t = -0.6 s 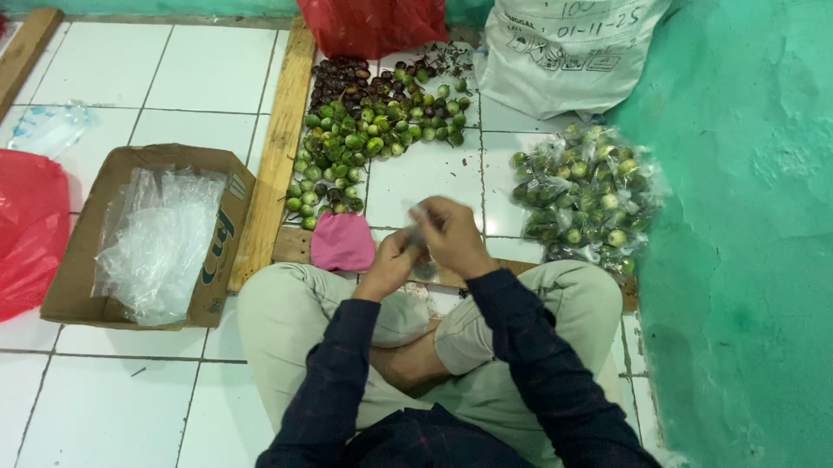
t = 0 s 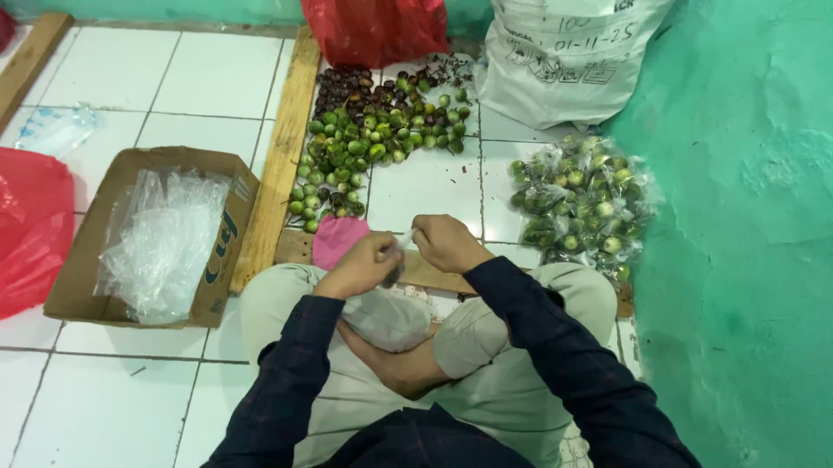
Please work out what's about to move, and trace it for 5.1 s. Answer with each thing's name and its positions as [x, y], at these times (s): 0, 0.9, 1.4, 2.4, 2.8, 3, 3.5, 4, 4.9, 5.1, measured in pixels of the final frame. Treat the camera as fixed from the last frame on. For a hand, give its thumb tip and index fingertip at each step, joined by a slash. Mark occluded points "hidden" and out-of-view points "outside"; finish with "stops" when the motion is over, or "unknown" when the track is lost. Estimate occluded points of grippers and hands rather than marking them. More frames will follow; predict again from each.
small clear plastic bag of dark round eggplants: [393, 265] [400, 219] [473, 210] [532, 224] [534, 226] [525, 229] stops
pink cloth: [338, 241] [338, 241] [338, 241] [338, 241] [338, 241] [338, 241] [338, 245] [343, 250] [408, 285] [417, 262]
left hand: [399, 260]/[397, 260] [409, 211]/[413, 209] [487, 200]/[487, 197] [547, 214]/[540, 203] [546, 214]/[528, 201] [519, 226]/[508, 214] [373, 254]/[353, 248] [336, 257]/[306, 247] [397, 256]/[394, 249] [346, 238]/[334, 234]
right hand: [418, 232]/[415, 237] [419, 227]/[415, 197] [496, 205]/[494, 197] [556, 218]/[553, 222] [557, 214]/[563, 218] [550, 213]/[556, 212] [485, 222]/[491, 215] [435, 264]/[436, 253] [403, 269]/[399, 260] [423, 248]/[419, 245]

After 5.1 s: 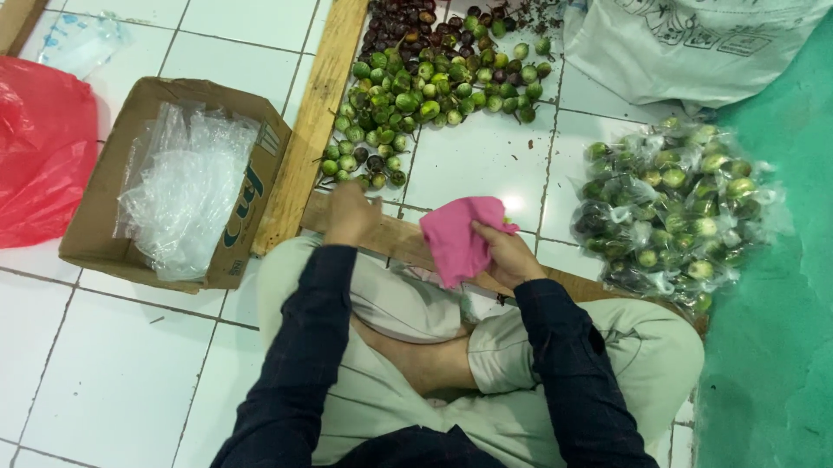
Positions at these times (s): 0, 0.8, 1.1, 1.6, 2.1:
pink cloth: [461, 237] [471, 206] [469, 210] [502, 168] [476, 196]
small round green eggplant: hidden hidden hidden [466, 136] [467, 216]
left hand: [386, 199]/[372, 193] [416, 134]/[412, 129] [440, 122]/[435, 88] [477, 148]/[468, 127] [474, 230]/[472, 206]
right hand: [471, 225]/[467, 218] [492, 180]/[480, 181] [494, 183]/[481, 184] [505, 170]/[497, 155] [485, 201]/[479, 188]

